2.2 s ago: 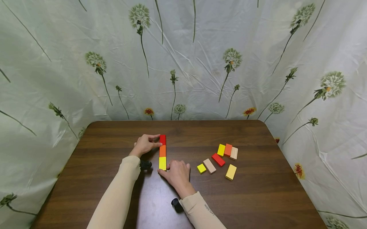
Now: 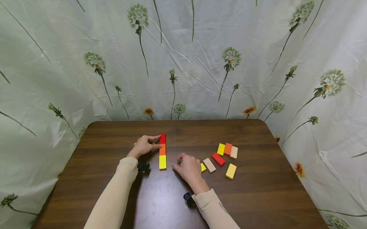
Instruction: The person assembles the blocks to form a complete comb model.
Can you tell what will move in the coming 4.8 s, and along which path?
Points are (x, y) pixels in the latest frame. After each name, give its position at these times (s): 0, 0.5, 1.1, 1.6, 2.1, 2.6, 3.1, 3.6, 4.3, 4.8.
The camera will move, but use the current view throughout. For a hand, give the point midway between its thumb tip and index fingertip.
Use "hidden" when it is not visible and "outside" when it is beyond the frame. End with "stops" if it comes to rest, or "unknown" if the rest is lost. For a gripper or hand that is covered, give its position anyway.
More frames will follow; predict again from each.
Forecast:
small square yellow block: (203, 167) (203, 167) (203, 167) (201, 167) (201, 168) (200, 168) (192, 169) (186, 171) (176, 171) (166, 174)
right hand: (174, 164) (194, 165) (198, 167) (199, 171) (200, 172) (199, 172) (192, 173) (186, 175) (177, 175) (166, 176)

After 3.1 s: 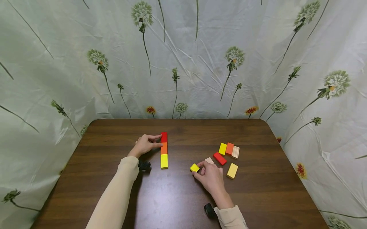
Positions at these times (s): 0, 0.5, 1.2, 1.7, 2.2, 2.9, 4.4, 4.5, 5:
small square yellow block: (194, 168) (188, 170) (178, 170) (168, 173) (165, 172) stops
right hand: (194, 172) (188, 174) (179, 174) (168, 175) (165, 176) (165, 174) (165, 174) (166, 174) (179, 169)

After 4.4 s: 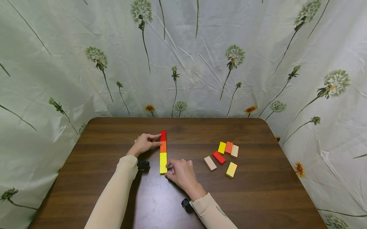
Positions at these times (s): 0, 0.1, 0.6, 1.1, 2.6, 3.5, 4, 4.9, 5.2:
right hand: (164, 173) (165, 173) (179, 167) (195, 164) (228, 164) (230, 167) (230, 168) (230, 176) (230, 176)

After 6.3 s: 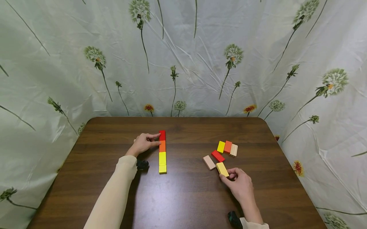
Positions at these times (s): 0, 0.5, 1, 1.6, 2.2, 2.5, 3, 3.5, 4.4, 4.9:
pale yellow block: (222, 170) (203, 175) (184, 179) (170, 182) (166, 182) (166, 182) (164, 183) (163, 181) stops
right hand: (222, 176) (203, 182) (185, 187) (171, 190) (166, 191) (165, 192) (164, 192) (162, 190) unknown

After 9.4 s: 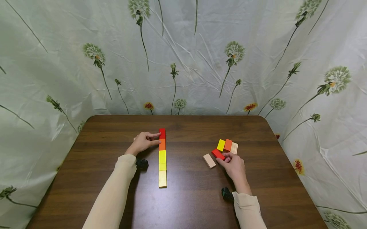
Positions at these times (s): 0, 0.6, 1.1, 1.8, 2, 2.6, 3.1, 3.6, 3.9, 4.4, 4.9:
red block: (218, 155) (220, 153) (211, 156) (187, 176) (184, 180) (181, 186) (180, 191) (176, 195) (174, 197) (170, 199) (166, 201)
right hand: (219, 159) (221, 158) (211, 161) (188, 182) (185, 186) (182, 192) (180, 198) (176, 203) (173, 206) (169, 208) (167, 210)

